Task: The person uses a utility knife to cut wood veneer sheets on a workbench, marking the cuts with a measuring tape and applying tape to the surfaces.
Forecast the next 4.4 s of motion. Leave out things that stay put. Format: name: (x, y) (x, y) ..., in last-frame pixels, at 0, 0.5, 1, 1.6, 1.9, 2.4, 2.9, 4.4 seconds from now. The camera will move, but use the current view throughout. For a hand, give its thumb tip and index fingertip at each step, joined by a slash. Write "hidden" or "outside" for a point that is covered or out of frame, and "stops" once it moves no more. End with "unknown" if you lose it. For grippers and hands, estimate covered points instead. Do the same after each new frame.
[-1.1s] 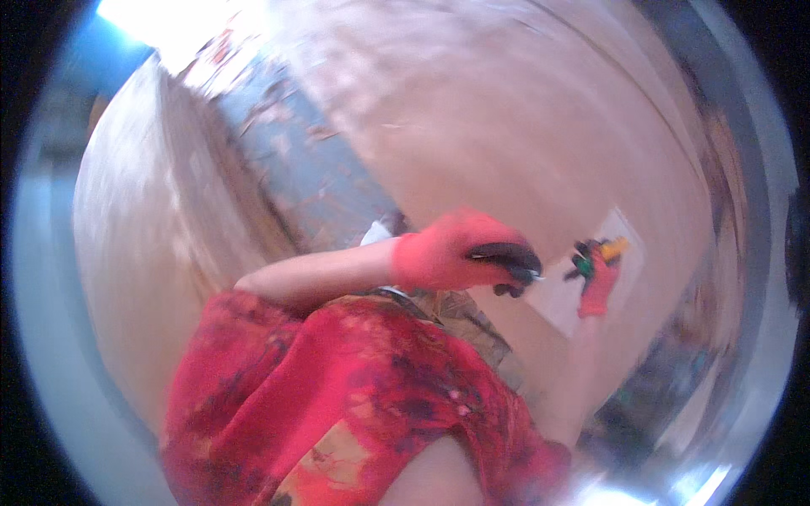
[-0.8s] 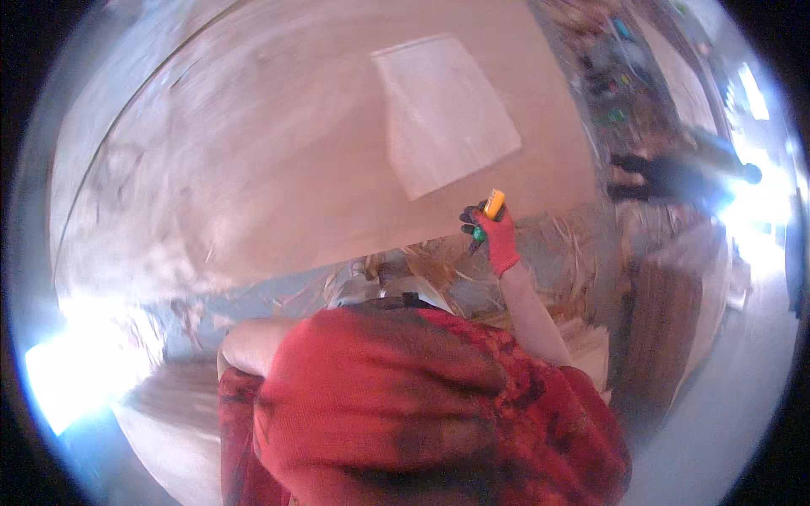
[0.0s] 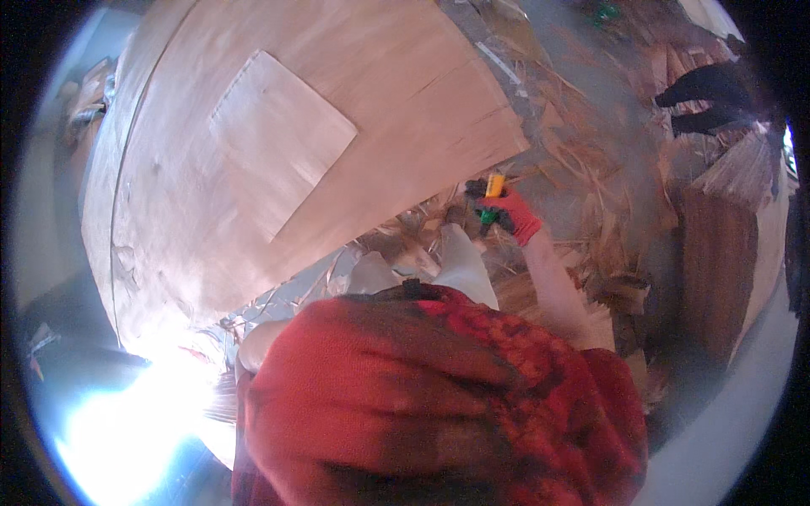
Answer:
yellow and green utility knife: (491, 202) (588, 224) (468, 26) (395, 1) stops
small piece of white tape: hidden (402, 168) (436, 136) (479, 101) (470, 77) (468, 74) (462, 73) hidden
left hand: (441, 396)/(473, 378) (396, 181)/(402, 174) (431, 144)/(438, 142) (480, 104)/(482, 104) (472, 81)/(474, 82) (467, 78)/(470, 81) (462, 73)/(465, 82) (258, 209)/(235, 218)
right hand: (480, 198)/(476, 187) (581, 234)/(584, 226) (472, 38)/(468, 14) (485, 86)/(457, 48) (482, 85)/(457, 50) (480, 82)/(456, 50) (479, 81)/(456, 49) (384, 47)/(367, 29)

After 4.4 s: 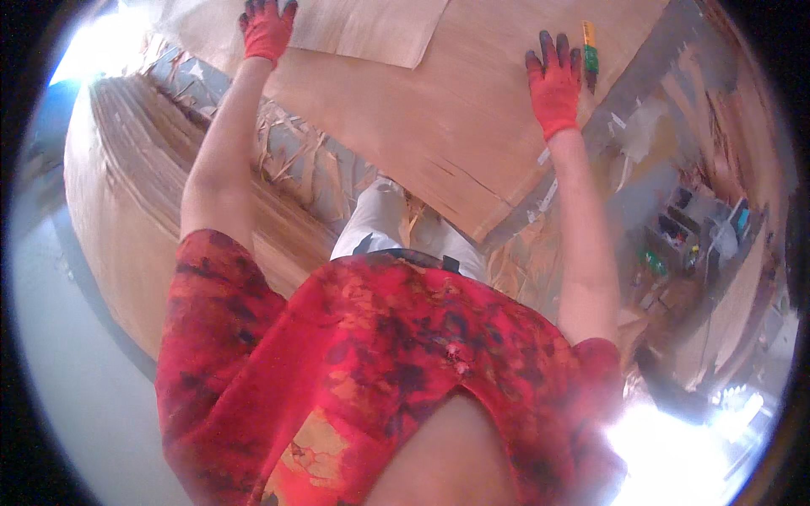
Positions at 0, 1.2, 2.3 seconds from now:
yellow and green utility knife: (590, 54) (605, 48) (569, 173)
small pale veneer sheet: (361, 23) (372, 3) (471, 81)
left hand: (292, 8)/outside (438, 35)/(425, 12) (362, 78)/(380, 75)
right hand: (527, 59)/(544, 36) (593, 44)/(603, 43) (567, 152)/(560, 151)

